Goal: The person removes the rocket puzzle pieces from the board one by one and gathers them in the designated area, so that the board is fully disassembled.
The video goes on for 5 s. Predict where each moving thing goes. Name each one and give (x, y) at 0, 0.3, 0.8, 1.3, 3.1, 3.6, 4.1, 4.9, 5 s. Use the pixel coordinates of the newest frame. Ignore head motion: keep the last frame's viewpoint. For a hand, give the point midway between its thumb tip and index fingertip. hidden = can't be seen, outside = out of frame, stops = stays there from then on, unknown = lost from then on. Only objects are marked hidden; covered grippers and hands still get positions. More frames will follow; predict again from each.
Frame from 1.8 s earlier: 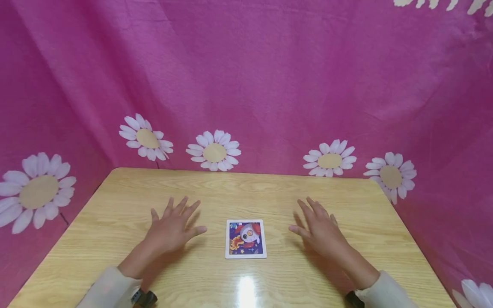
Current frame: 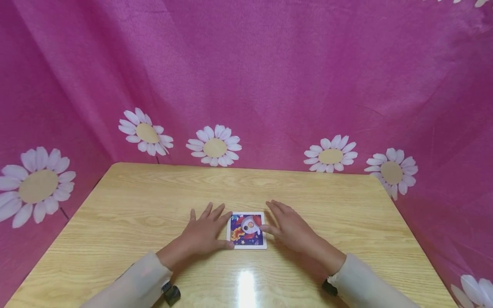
right hand: (266, 211) (259, 210) (250, 209) (245, 210) (243, 211) (243, 212) (243, 211) stops

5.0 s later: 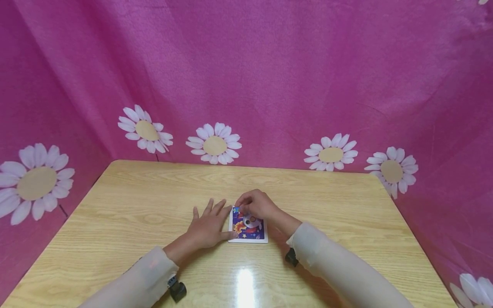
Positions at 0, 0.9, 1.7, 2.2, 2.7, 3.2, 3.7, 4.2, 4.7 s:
blue and red corner puzzle piece: (238, 210) (240, 209) (253, 207) (265, 206) (277, 205) (282, 204) stops
right hand: (242, 206) (245, 203) (257, 202) (268, 200) (278, 199) (284, 199) stops

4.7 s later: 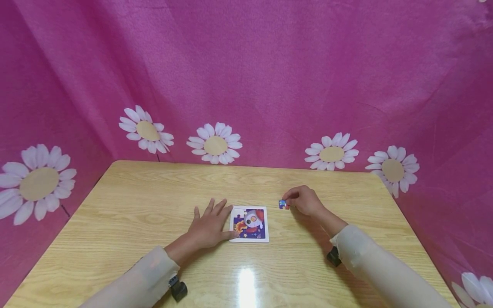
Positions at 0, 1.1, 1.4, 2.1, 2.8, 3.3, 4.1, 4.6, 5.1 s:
right hand: (287, 199) (279, 197) (273, 198) (258, 204) (253, 207) stops

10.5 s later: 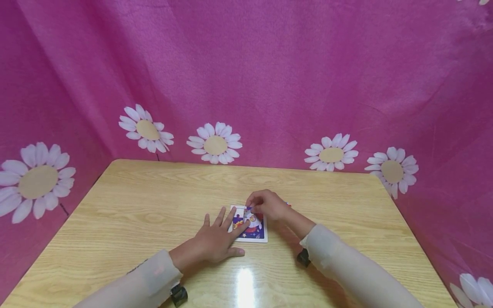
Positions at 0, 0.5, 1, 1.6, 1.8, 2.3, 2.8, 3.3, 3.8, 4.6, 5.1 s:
purple and white edge puzzle piece: (249, 211) (251, 210) (261, 209) (275, 207) (280, 206) (291, 206) (299, 205) (302, 206) stops
right hand: (253, 206) (255, 203) (264, 202) (277, 200) (281, 199) (291, 198) (299, 199) (303, 199) (303, 200) (302, 199) (299, 197)

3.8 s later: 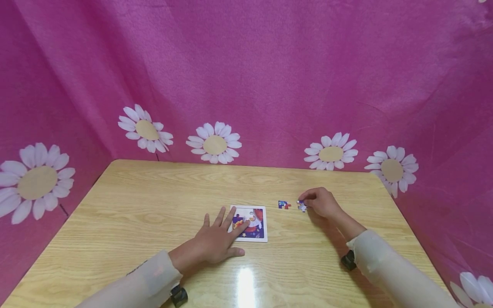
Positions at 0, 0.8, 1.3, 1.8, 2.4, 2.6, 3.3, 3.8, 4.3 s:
right hand: (303, 199) (302, 199) (299, 197) (291, 196) (281, 198) (276, 199) (264, 205) (262, 210) (264, 210)

